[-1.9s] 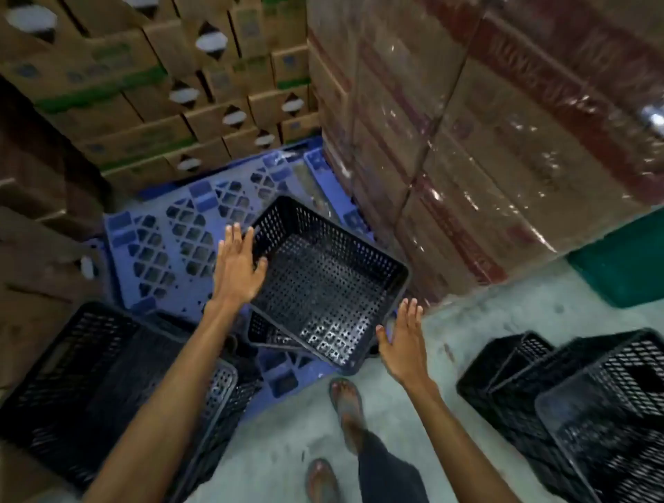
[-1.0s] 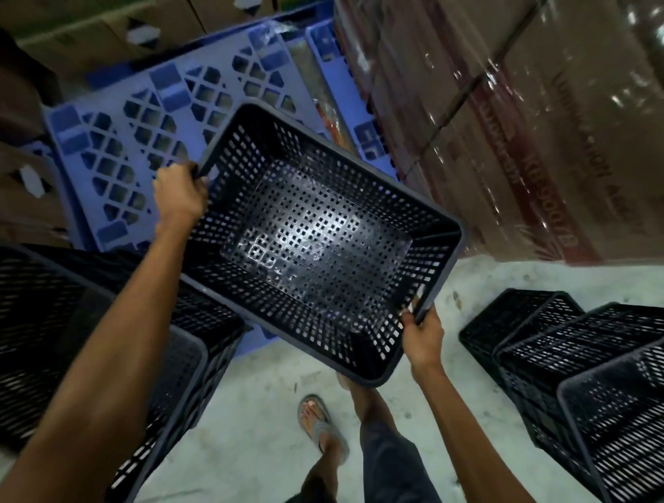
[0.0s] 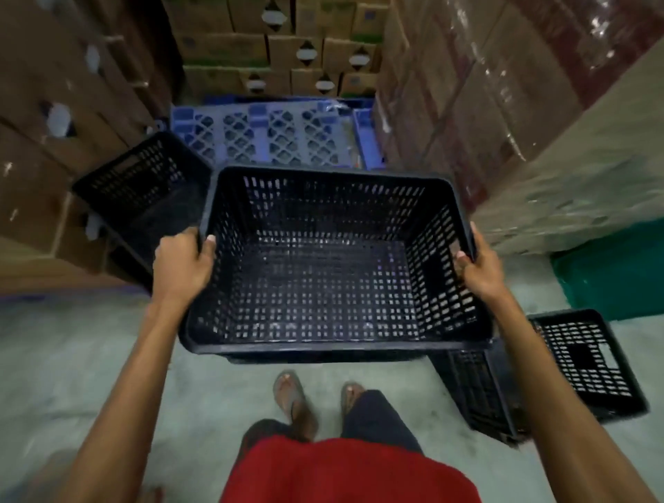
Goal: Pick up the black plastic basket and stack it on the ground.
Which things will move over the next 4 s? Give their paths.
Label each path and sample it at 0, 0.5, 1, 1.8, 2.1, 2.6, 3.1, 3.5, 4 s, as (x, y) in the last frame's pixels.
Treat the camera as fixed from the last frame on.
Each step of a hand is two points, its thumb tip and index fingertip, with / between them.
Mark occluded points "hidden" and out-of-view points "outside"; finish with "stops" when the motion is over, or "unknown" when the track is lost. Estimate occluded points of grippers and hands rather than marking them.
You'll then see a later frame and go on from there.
black plastic basket: (334, 264) (341, 349) (340, 337) stops
black plastic basket: (150, 197) (150, 197) (150, 197) (150, 197) (150, 197) (150, 197) (177, 209) (190, 219) (201, 235)
left hand: (211, 236)/(199, 252) (248, 358)/(241, 363) (281, 348)/(276, 351) (299, 352)/(286, 344) (284, 339)/(267, 327) (142, 236)/(119, 220) (127, 149)/(113, 134) (132, 162)/(123, 163) (103, 189)/(93, 193)
right hand: (459, 252)/(472, 226) (420, 321)/(425, 300) (393, 326)/(398, 312) (364, 319)/(369, 296) (347, 307)/(348, 272) (251, 265)/(262, 233) (203, 227)/(241, 232) (229, 243)/(250, 246) (271, 227)/(293, 226)

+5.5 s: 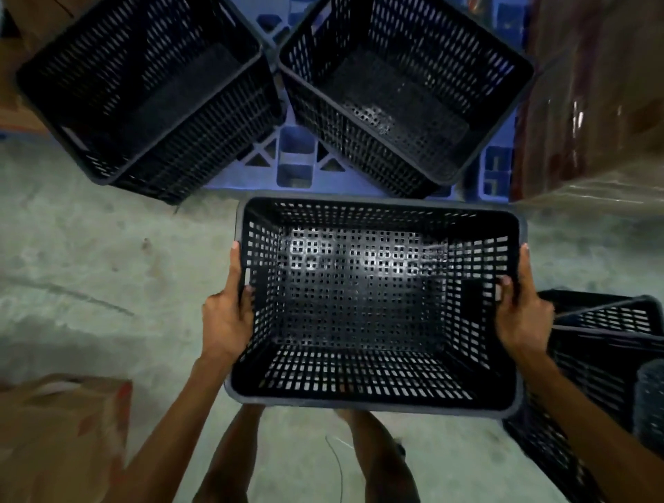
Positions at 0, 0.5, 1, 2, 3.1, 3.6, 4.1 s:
black plastic basket: (376, 304) (375, 299) (373, 298) (375, 297) (407, 263) stops
black plastic basket: (399, 93) (399, 93) (399, 93) (399, 93) (399, 93) (401, 76) outside
left hand: (246, 285)/(230, 247) (252, 280)/(233, 248) (250, 277)/(233, 244) (272, 325)/(253, 266) (316, 9)/outside outside/(313, 21) outside
right hand: (510, 275)/(531, 246) (514, 277)/(533, 248) (512, 274)/(534, 244) (487, 311)/(513, 269) (484, 112)/(528, 117) (494, 127)/(499, 135) outside

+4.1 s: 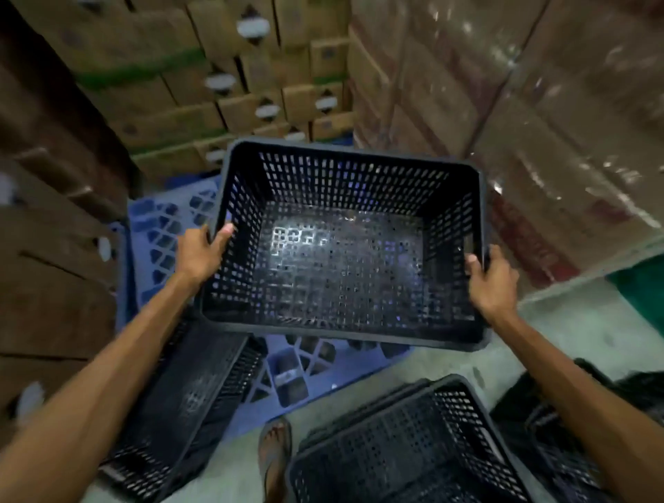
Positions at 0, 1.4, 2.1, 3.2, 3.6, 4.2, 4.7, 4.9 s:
black plastic basket: (347, 245) outside outside (417, 479) (411, 479) (410, 490) (433, 463) (433, 463)
left hand: (228, 226)/(213, 252) outside outside outside outside outside outside outside
right hand: (474, 255)/(477, 253) (618, 500)/(612, 482) (596, 487)/(601, 475) (597, 490)/(600, 470) (588, 502)/(581, 445) (580, 495)/(564, 443) outside outside

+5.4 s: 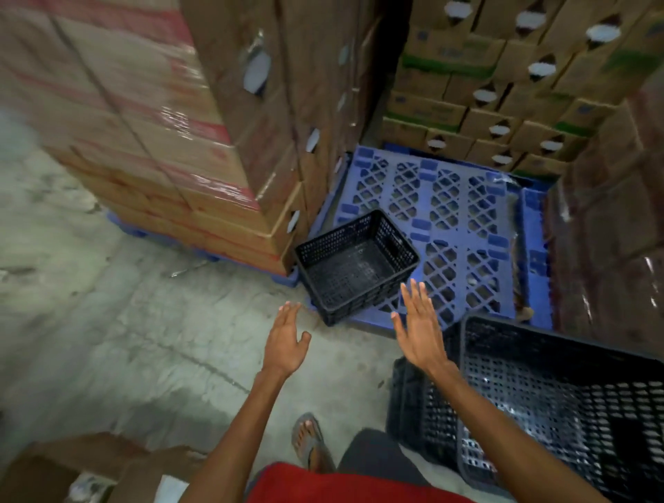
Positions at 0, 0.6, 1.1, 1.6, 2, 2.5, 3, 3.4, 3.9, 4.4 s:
black plastic basket: (355, 265) (355, 265) (352, 255) (362, 252) (398, 202) (561, 206) outside outside outside outside
left hand: (306, 334)/(296, 306) (322, 288)/(311, 276) (314, 282)/(301, 285) (314, 271)/(313, 275) (324, 223)/(323, 219) (405, 161)/(399, 173) (545, 223)/(511, 255) (531, 319)/(490, 346) (545, 354)/(519, 372) (552, 360)/(510, 372)
right hand: (395, 310)/(405, 286) (394, 253)/(404, 239) (393, 233)/(403, 226) (412, 225)/(413, 230) (489, 179)/(490, 189) outside outside outside outside outside

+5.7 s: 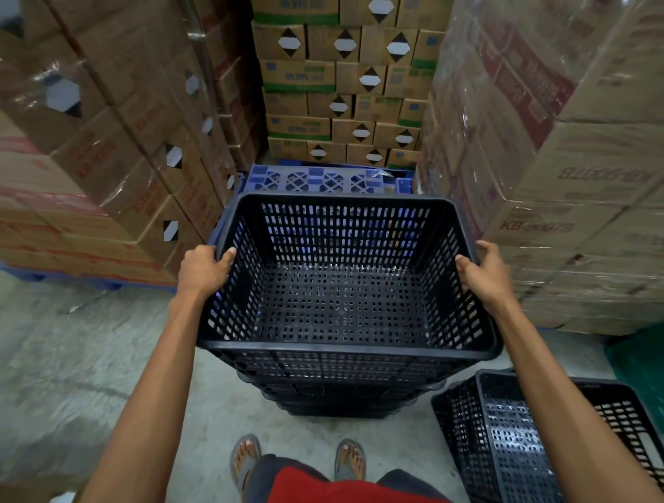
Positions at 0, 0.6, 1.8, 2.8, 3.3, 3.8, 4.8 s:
black plastic basket: (345, 282) (345, 281) (343, 293) (315, 280) (315, 280) (315, 280) hidden
black plastic basket: (545, 441) (545, 441) (545, 441) (545, 441) (545, 441) (539, 440) (623, 434)
left hand: (235, 247)/(220, 268) (233, 249)/(217, 223) (243, 267)/(238, 230) (558, 402)/(581, 373) (545, 474)/(544, 452) (505, 451)/(474, 430) (545, 371)/(524, 372)
right hand: (456, 255)/(473, 243) (450, 259)/(481, 225) (438, 275)/(459, 233) (641, 450)/outside outside (663, 460)/outside outside

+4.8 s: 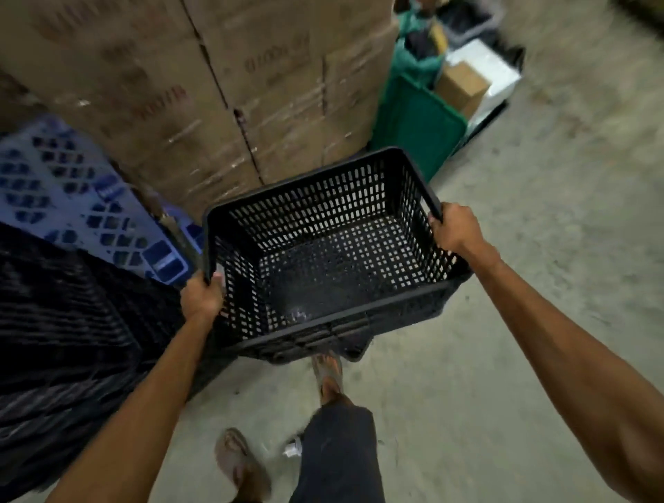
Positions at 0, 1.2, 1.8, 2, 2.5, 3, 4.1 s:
black plastic basket: (334, 254) hidden outside outside outside outside outside

